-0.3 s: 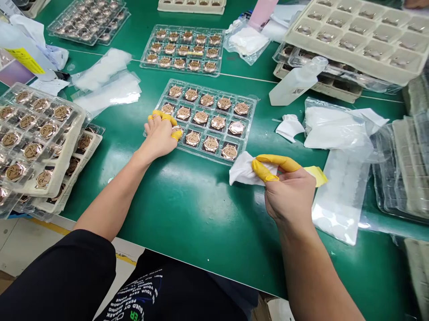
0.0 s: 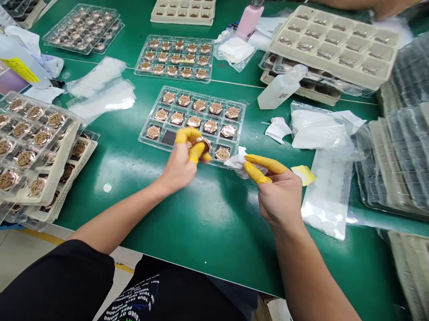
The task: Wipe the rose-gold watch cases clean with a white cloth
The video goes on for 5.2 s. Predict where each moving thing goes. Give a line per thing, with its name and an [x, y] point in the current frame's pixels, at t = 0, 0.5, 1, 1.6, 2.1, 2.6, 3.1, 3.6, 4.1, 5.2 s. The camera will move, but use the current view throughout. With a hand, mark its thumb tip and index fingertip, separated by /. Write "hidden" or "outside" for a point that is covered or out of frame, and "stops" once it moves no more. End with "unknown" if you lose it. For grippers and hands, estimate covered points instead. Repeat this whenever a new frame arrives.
white cloth: [238, 161] [239, 165] [234, 170] [233, 168] [235, 169] [229, 170] [230, 182] [228, 166] [224, 169] [226, 166]
rose-gold watch case: [203, 145] [218, 173] [219, 178] [217, 176] [217, 173] [213, 174] [213, 166] [214, 171] [217, 172] [215, 175]
left hand: [203, 144]/[199, 139] [228, 180]/[224, 170] [222, 179]/[226, 176] [219, 180]/[222, 172] [216, 179]/[221, 171] [214, 178]/[220, 170] [215, 172]/[214, 166] [215, 176]/[216, 168] [216, 177]/[216, 169] [218, 177]/[220, 168]
right hand: [242, 166]/[248, 157] [236, 175]/[238, 167] [237, 178]/[220, 174] [233, 175]/[221, 173] [233, 173]/[222, 170] [235, 174]/[221, 172] [232, 173]/[227, 175] [234, 174]/[217, 168] [231, 173]/[216, 170] [227, 172]/[213, 167]

